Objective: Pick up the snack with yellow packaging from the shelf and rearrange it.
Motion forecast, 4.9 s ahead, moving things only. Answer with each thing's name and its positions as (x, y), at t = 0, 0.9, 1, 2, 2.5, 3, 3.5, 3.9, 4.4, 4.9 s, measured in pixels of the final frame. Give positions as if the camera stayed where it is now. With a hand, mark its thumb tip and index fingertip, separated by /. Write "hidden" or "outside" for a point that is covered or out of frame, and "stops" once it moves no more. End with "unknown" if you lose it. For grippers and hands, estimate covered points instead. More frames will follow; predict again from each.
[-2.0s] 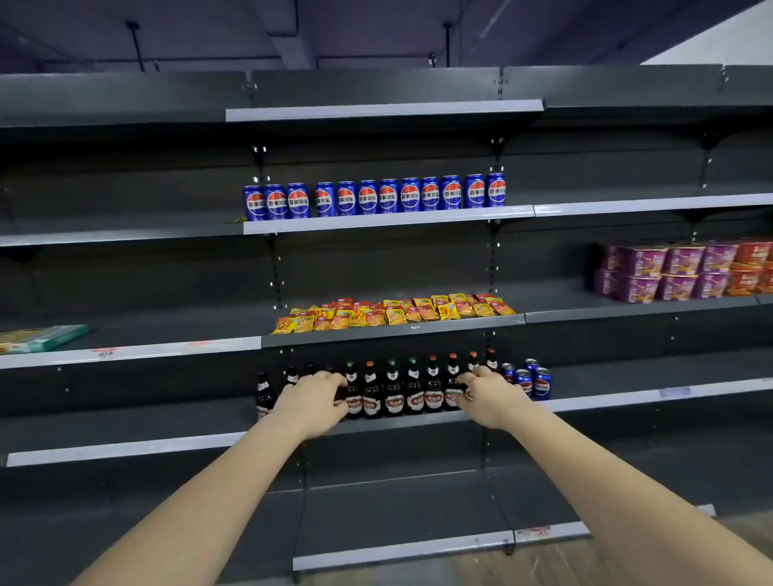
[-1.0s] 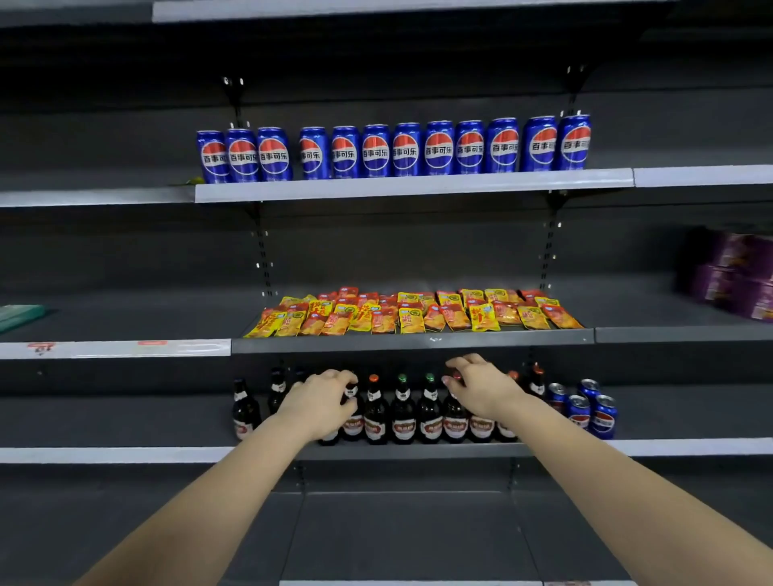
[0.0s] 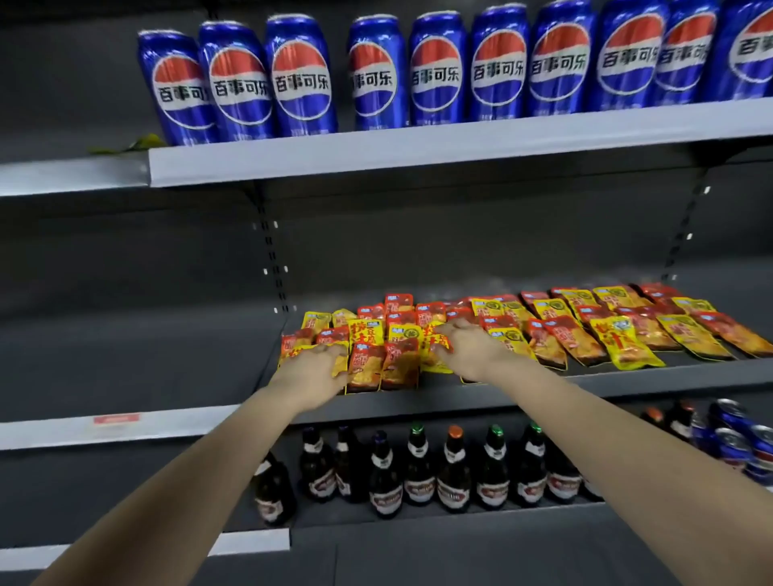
yellow tofu snack packet: (292, 377) (292, 377) (292, 377) (292, 377) (289, 371) (287, 370) (284, 369) (278, 368) (261, 362) (259, 355)
left hand: (348, 368)/(347, 344) (327, 343)/(329, 332) (316, 342)/(321, 331) (289, 344)/(293, 332) (296, 358)/(297, 339) (295, 361)/(291, 340) (288, 354)/(281, 334) (277, 354)/(274, 334) (259, 346)/(255, 328) (251, 343)/(252, 322)
right hand: (432, 344)/(436, 327) (379, 324)/(377, 314) (371, 324)/(369, 314) (317, 332)/(318, 329) (305, 349)/(307, 341) (301, 355)/(300, 336) (298, 357)/(289, 335) (291, 357)/(279, 335) (272, 354)/(265, 325) (268, 355)/(266, 320)

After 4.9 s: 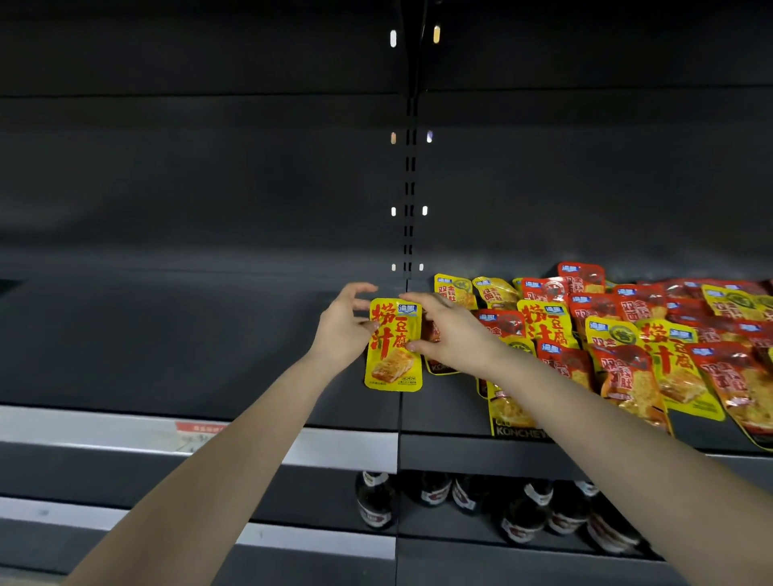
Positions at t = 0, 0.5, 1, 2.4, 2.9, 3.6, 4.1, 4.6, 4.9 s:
yellow tofu snack packet: (395, 344) (395, 321) (403, 302) (406, 294) stops
left hand: (376, 321)/(377, 289) (377, 300)/(377, 274) (386, 285)/(388, 260) (407, 282)/(416, 273) (532, 300)/(540, 287) (560, 318)/(560, 294) (557, 330)/(549, 295) stops
right hand: (406, 345)/(400, 290) (419, 350)/(411, 286) (428, 338)/(418, 294) (417, 313)/(412, 296) (541, 326)/(537, 307) (576, 330)/(573, 302) (559, 339)/(565, 301) (560, 338)/(560, 309) (559, 338)/(560, 308)

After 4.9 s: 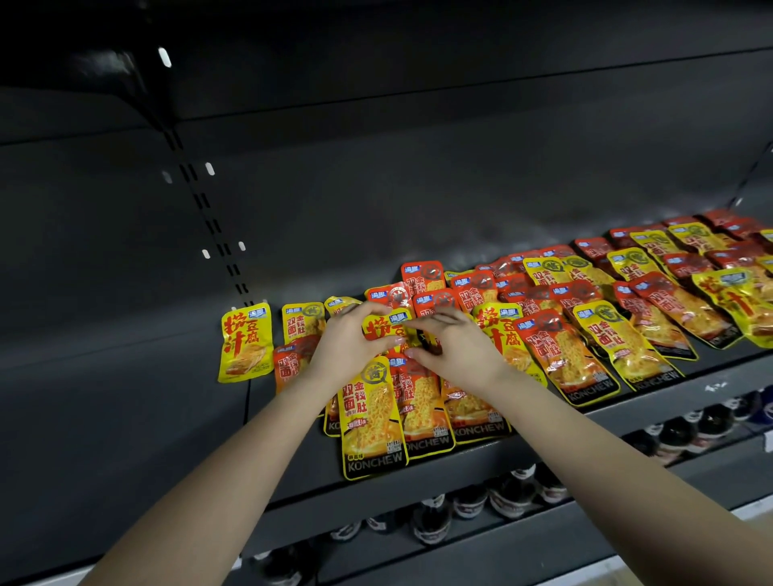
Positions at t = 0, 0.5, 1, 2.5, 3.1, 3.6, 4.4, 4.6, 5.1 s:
yellow tofu snack packet: (388, 330) (394, 333) (404, 309) (221, 385) (228, 382) (236, 370) (242, 368) stops
left hand: (402, 338)/(391, 309) (387, 313)/(390, 299) (380, 272)/(383, 255) (238, 390)/(209, 318) (245, 390)/(219, 324) (249, 373)/(231, 320) (248, 372)/(233, 324) (245, 370)/(231, 321) (266, 338)/(265, 291)
right hand: (406, 346)/(405, 314) (406, 343)/(404, 309) (404, 308)/(410, 251) (248, 388)/(241, 314) (250, 393)/(246, 350) (254, 389)/(250, 352) (254, 384)/(249, 349) (253, 382)/(250, 347) (307, 345)/(301, 315)

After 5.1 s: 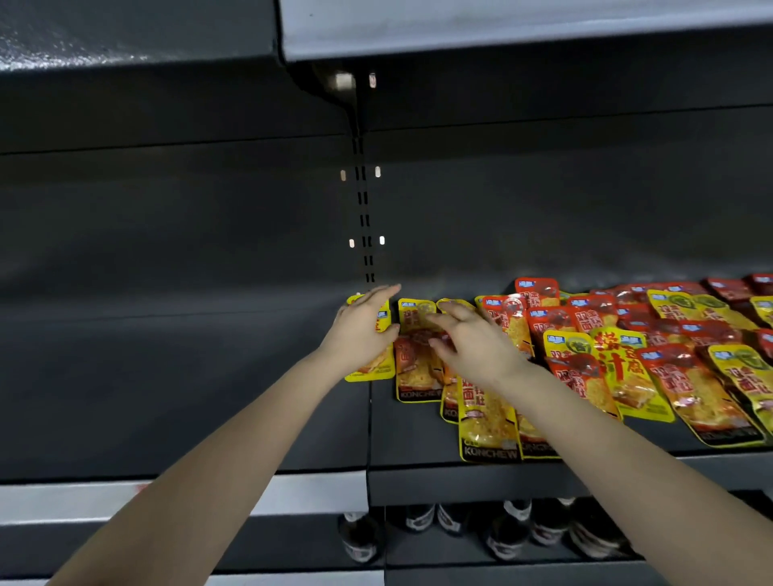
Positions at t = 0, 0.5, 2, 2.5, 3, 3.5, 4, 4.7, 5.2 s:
yellow tofu snack packet: (632, 373) (632, 373) (633, 375) (638, 363) (650, 329) (589, 296) (439, 318) (372, 369) (371, 370)
left hand: (394, 323)/(397, 282) (488, 326)/(501, 305) (606, 334)/(620, 315) (613, 319)/(624, 299) (622, 284)/(639, 268) (565, 248)/(574, 237) (413, 273)/(425, 261) (352, 324)/(361, 312) (349, 330)/(373, 318)
right hand: (430, 336)/(424, 308) (545, 345)/(536, 317) (631, 366)/(629, 328) (642, 363)/(647, 314) (654, 340)/(656, 283) (597, 315)/(580, 283) (454, 343)/(434, 299) (391, 400)/(372, 359) (380, 392)/(370, 367)

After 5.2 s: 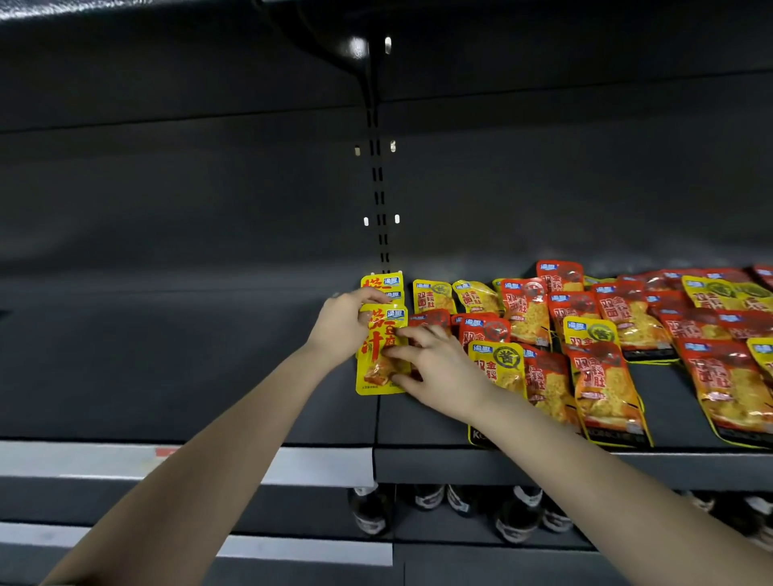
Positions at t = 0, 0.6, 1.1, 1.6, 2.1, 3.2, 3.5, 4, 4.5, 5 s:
red snack packet: (430, 326) (430, 326) (430, 326) (430, 326) (430, 326) (430, 326) (430, 326) (430, 326) (430, 326) (436, 345)
left hand: (362, 310)/(387, 298) (369, 311)/(374, 302) (367, 316)/(376, 304) (429, 304)/(446, 294) (548, 307)/(571, 297) (672, 312)/(695, 304) (638, 308)/(658, 296) (560, 311)/(579, 296) (485, 325)/(500, 307) (438, 355)/(451, 329)
right hand: (390, 372)/(381, 347) (385, 366)/(378, 341) (402, 365)/(381, 332) (443, 366)/(437, 336) (573, 363)/(562, 333) (695, 354)/(678, 330) (653, 349)/(639, 319) (589, 346)/(573, 321) (523, 354)/(502, 328) (468, 376)/(453, 349)

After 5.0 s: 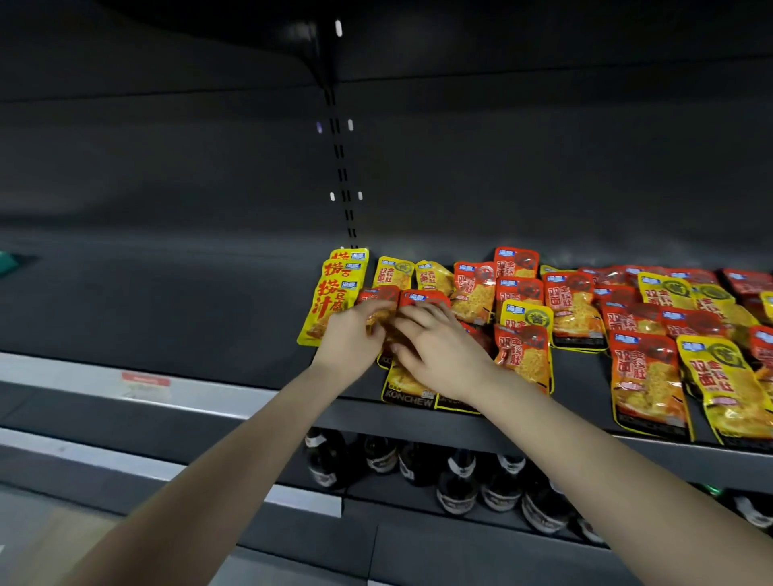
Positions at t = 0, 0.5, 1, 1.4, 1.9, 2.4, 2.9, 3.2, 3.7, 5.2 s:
red snack packet: (378, 314) (376, 317) (382, 313) (395, 311) (411, 309) (434, 304) (444, 305) stops
left hand: (374, 322)/(391, 300) (365, 334)/(383, 313) (375, 335)/(391, 313) (390, 335)/(406, 313) (407, 333)/(422, 312) (429, 328)/(444, 309) (440, 329)/(456, 309) (439, 328)/(455, 309) (465, 311)/(481, 291) (561, 307)/(586, 298)
right hand: (391, 341)/(391, 319) (381, 352)/(380, 327) (388, 353)/(383, 329) (401, 352)/(398, 329) (419, 351)/(413, 327) (441, 350)/(434, 324) (453, 350)/(444, 323) (453, 348)/(443, 319) (478, 330)/(471, 301) (603, 356)/(597, 327)

